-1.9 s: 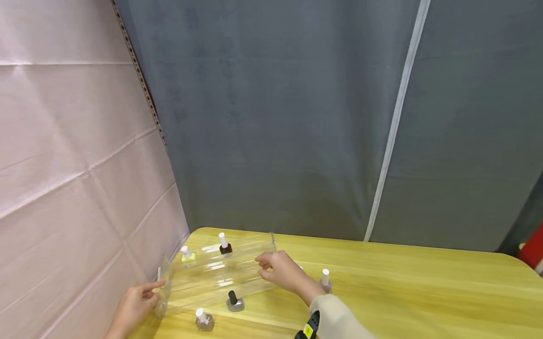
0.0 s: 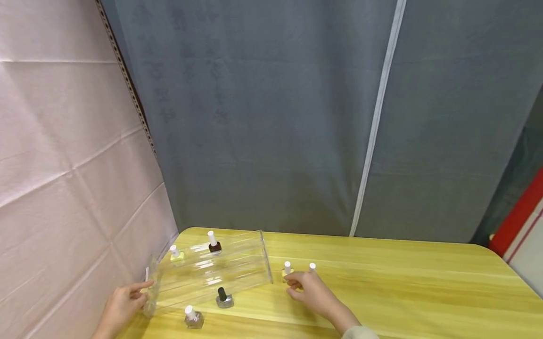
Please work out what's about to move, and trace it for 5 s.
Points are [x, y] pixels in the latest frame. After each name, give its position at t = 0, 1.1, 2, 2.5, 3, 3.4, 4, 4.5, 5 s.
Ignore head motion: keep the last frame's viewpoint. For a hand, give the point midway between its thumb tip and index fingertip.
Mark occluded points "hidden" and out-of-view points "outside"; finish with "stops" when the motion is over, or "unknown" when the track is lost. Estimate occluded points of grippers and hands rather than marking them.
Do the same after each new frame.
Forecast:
right hand: [285, 289] [307, 297] [323, 286] [317, 282] [312, 282] [311, 282] [311, 282] [312, 280] [310, 274]

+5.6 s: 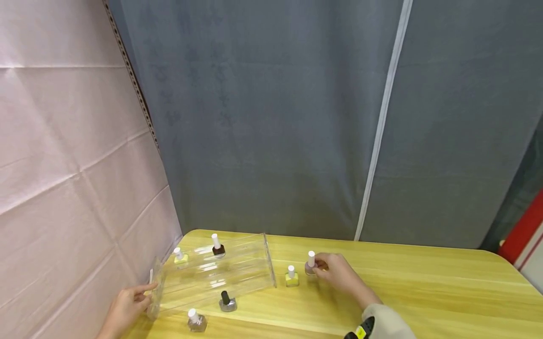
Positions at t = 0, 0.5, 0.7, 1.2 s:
lilac nail polish bottle with white cap: [311, 265] [302, 255] [298, 252] [286, 246]
right hand: [310, 270] [302, 259] [297, 257] [287, 252]

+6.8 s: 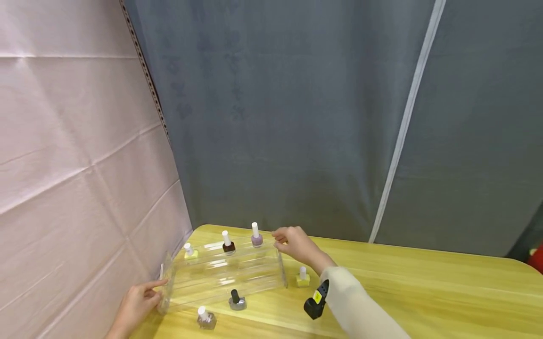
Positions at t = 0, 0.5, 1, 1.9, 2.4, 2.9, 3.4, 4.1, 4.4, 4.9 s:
right hand: [271, 243] [287, 250] [299, 259] [312, 277] [308, 281] [306, 281] [306, 283] [310, 283] [309, 279] [303, 272]

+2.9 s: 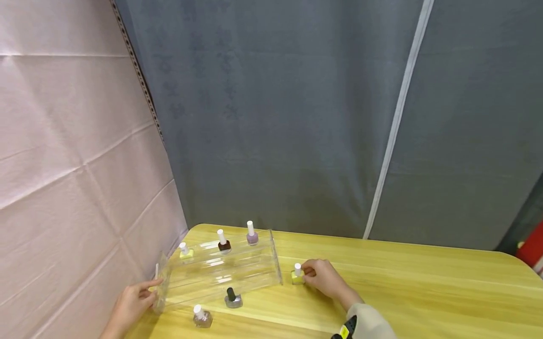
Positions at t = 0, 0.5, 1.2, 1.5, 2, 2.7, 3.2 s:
yellow nail polish bottle with white cap: [298, 275] [298, 275] [300, 277] [300, 274] [294, 266] [278, 259] [267, 257]
right hand: [301, 278] [301, 279] [305, 280] [305, 276] [298, 269] [281, 260] [271, 257]

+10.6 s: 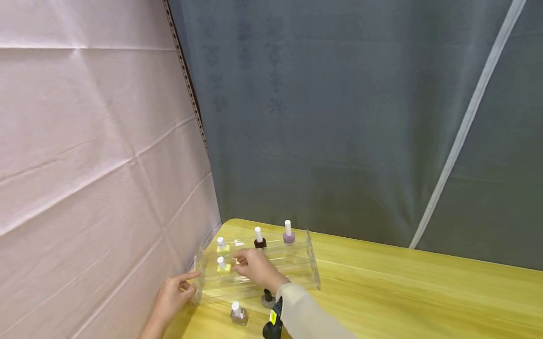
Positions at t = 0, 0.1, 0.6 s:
right hand: [230, 266] [233, 265] [244, 264]

